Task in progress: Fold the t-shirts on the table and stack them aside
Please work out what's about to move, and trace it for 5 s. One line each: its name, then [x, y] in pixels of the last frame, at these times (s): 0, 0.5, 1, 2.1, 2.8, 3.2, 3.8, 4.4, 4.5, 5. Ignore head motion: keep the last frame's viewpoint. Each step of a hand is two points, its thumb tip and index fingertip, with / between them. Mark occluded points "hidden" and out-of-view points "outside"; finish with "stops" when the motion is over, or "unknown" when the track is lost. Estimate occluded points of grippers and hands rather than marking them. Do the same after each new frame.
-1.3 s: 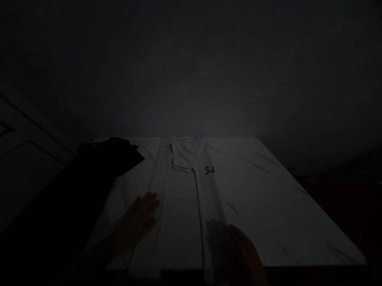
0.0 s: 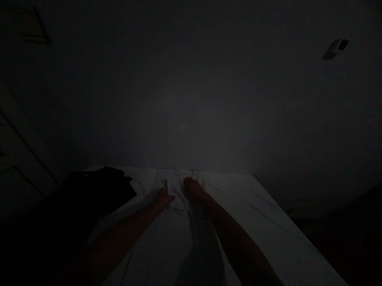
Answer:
white t-shirt with dark print: [179, 232] [179, 229] [179, 217] [187, 214] [185, 212] [183, 212] [176, 223] [178, 240] stops
left hand: [174, 196]/[170, 192] [171, 207]/[172, 208] [170, 173]/[174, 172] [176, 182]/[173, 183] [174, 186]/[173, 184] [169, 184]/[175, 179] [179, 201]/[181, 191] [179, 216]/[181, 214] [176, 214]/[180, 213] [174, 215]/[176, 216]
right hand: [185, 186]/[182, 182] [186, 185]/[185, 179] [195, 175]/[191, 172] [202, 173]/[201, 176] [198, 173]/[199, 175] [199, 172]/[199, 170] [189, 189]/[190, 179] [188, 215]/[190, 211] [189, 214]/[189, 211] [196, 223]/[190, 208]

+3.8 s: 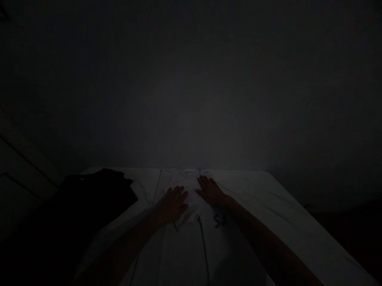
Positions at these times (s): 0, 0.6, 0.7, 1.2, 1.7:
white t-shirt with dark print: [184, 229] [187, 249] [187, 249] [186, 252] [186, 264]
left hand: [186, 204]/[188, 191] [187, 222]/[189, 219] [183, 220]/[188, 217] [181, 221]/[184, 221] [206, 227]/[208, 210]
right hand: [196, 189]/[197, 177] [198, 220]/[199, 216] [198, 219]/[198, 215] [207, 230]/[198, 212] [204, 259]/[210, 230]

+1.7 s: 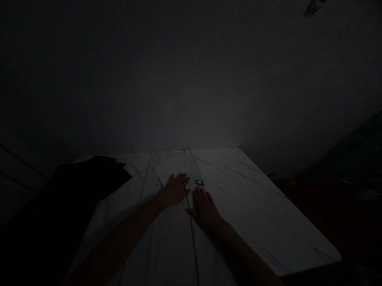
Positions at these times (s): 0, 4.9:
left hand: [188, 190]/[190, 179] [211, 191]/[211, 179]

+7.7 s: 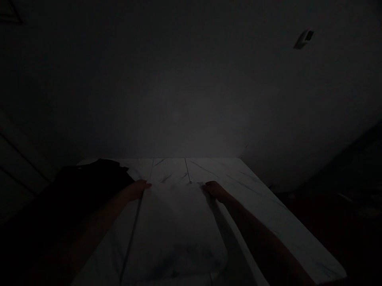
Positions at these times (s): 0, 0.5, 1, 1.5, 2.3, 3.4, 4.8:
right hand: [200, 187]/[203, 191] [200, 184]/[200, 182] [204, 184]/[204, 178] [225, 258]/[224, 257] [222, 258]/[229, 277] [183, 250]/[185, 221] [186, 193]/[187, 182]

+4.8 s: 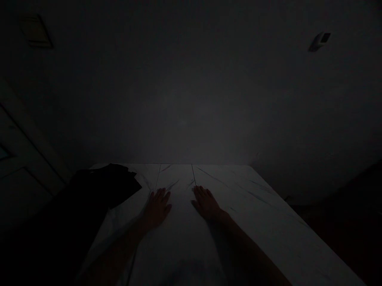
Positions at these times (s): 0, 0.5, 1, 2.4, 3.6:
left hand: [169, 204]/[170, 193] [161, 205]/[161, 193] [169, 239]/[171, 220] [223, 235]/[225, 219] [169, 262]/[174, 237]
right hand: [192, 201]/[193, 189] [194, 204]/[198, 190] [188, 235]/[193, 212] [242, 284]/outside [216, 266]/[207, 264]

